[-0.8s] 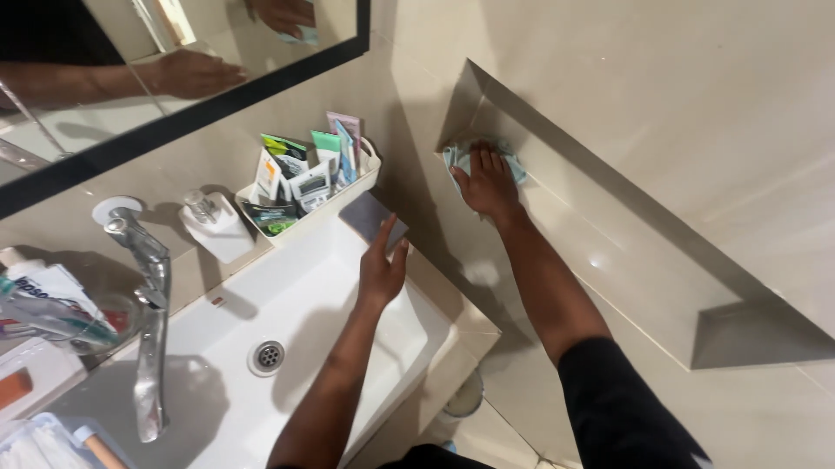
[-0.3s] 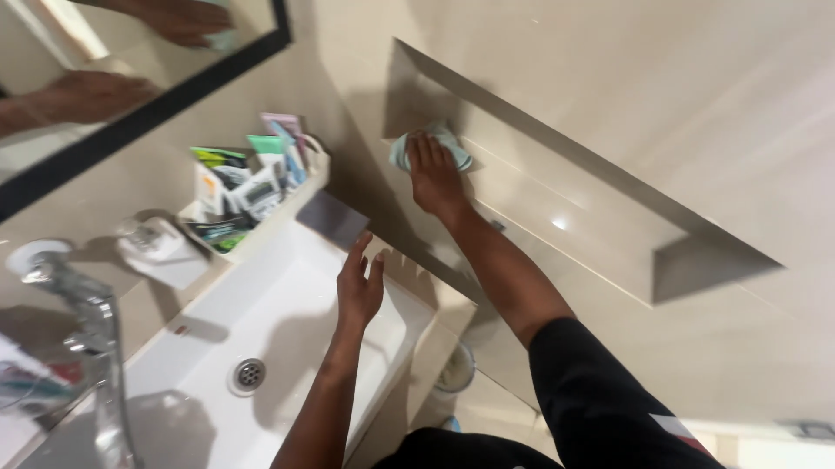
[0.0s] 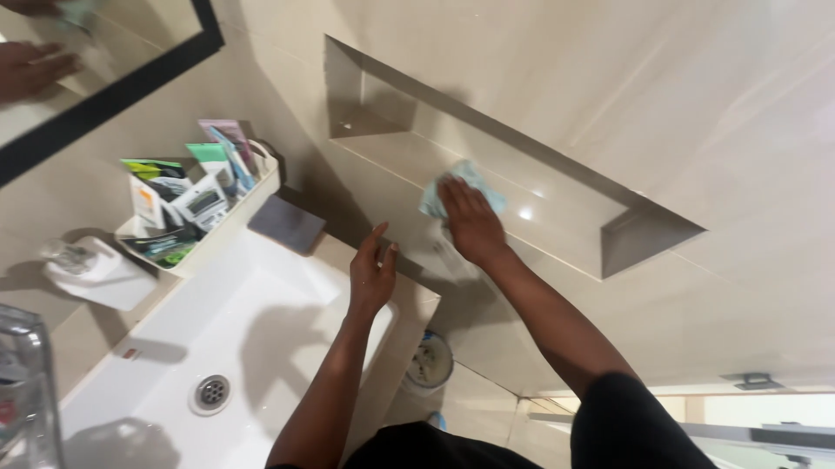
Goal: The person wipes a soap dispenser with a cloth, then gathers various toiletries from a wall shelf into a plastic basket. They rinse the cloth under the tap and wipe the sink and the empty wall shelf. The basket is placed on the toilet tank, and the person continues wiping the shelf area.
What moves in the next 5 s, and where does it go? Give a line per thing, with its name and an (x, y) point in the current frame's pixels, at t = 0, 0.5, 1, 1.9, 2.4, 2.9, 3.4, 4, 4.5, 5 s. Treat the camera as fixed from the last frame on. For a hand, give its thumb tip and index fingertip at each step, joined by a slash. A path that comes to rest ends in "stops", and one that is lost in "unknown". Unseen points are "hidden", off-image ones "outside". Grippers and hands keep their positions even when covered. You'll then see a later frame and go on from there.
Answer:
light blue cloth: (463, 194) (507, 210) (404, 154) (498, 199) (543, 221) (393, 145) (418, 156) (550, 229) (434, 168) (383, 157)
left hand: (393, 247)/(384, 225) (381, 253)/(373, 233) (357, 264)/(347, 243) (387, 261)/(381, 239) (392, 265)/(383, 243) (337, 282)/(322, 258) (361, 250)/(349, 228) (399, 244)/(389, 219) (382, 262)/(374, 233) (358, 275)/(350, 246)
right hand: (449, 221)/(444, 184) (480, 232)/(488, 196) (374, 175)/(382, 141) (472, 217)/(481, 184) (509, 231)/(525, 204) (355, 156)/(369, 124) (390, 175)/(395, 142) (514, 239)/(529, 205) (401, 184)/(407, 153) (355, 173)/(358, 140)

